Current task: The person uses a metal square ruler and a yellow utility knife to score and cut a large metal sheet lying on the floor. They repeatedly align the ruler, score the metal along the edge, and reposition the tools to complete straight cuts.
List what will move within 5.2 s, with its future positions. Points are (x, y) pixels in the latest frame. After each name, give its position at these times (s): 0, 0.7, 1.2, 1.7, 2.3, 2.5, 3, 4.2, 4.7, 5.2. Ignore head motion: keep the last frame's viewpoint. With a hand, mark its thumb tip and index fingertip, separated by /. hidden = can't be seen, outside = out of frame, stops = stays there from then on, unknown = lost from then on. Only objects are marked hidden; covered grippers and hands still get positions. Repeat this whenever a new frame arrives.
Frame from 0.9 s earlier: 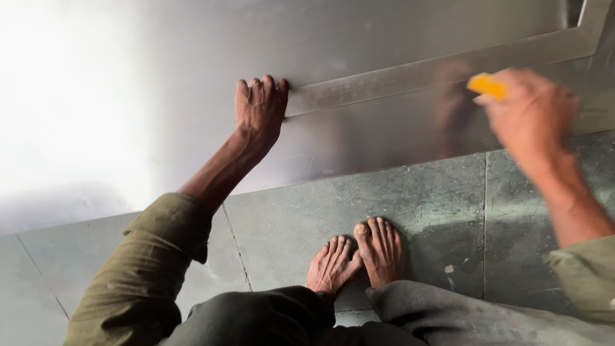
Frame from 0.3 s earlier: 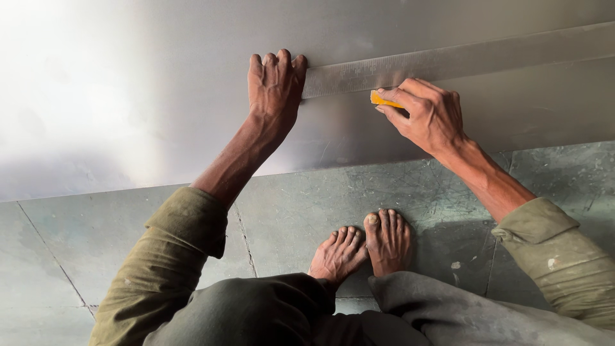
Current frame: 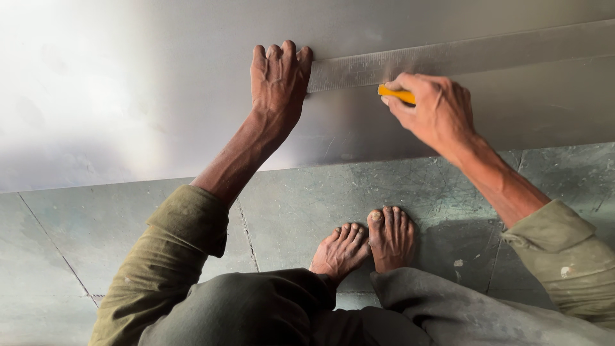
yellow utility knife: (398, 94) (400, 95) (389, 100) (392, 100) (392, 97) (391, 97) (401, 143) (387, 98) (388, 100) (392, 117)
left hand: (297, 91)/(296, 57) (299, 88)/(297, 53) (293, 76)/(297, 53) (295, 84)/(296, 53) (294, 82)/(294, 52) (295, 83)/(295, 53) (306, 84)/(300, 53) stops
right hand: (389, 107)/(393, 97) (391, 103)/(394, 89) (382, 113)/(382, 97) (383, 105)/(388, 91) (387, 107)/(386, 91) (386, 106)/(386, 91) (393, 158)/(393, 146) (370, 121)/(374, 112) (379, 106)/(382, 93) (379, 138)/(379, 125)

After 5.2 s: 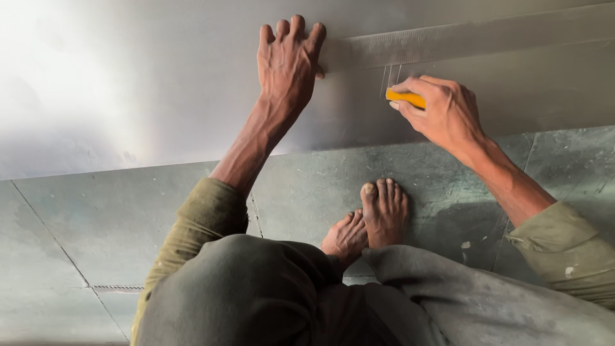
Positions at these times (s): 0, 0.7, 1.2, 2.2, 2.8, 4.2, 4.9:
metal L-shaped square ruler: (471, 37) (472, 36) (471, 36) (474, 36) (482, 32) (250, 57) (244, 64)
yellow utility knife: (406, 98) (398, 77) (395, 105) (397, 81) (454, 72) outside (416, 21)
left hand: (316, 69)/(315, 35) (317, 67)/(317, 33) (317, 67)/(317, 31) (319, 68)/(316, 32) (318, 66)/(315, 29) (226, 78)/(215, 40) (230, 86)/(232, 47)
right hand: (394, 120)/(392, 107) (385, 88)/(389, 74) (378, 129)/(380, 119) (384, 86)/(388, 73) (437, 76)/(444, 60) (408, 24)/(422, 7) (396, 35)/(411, 1)

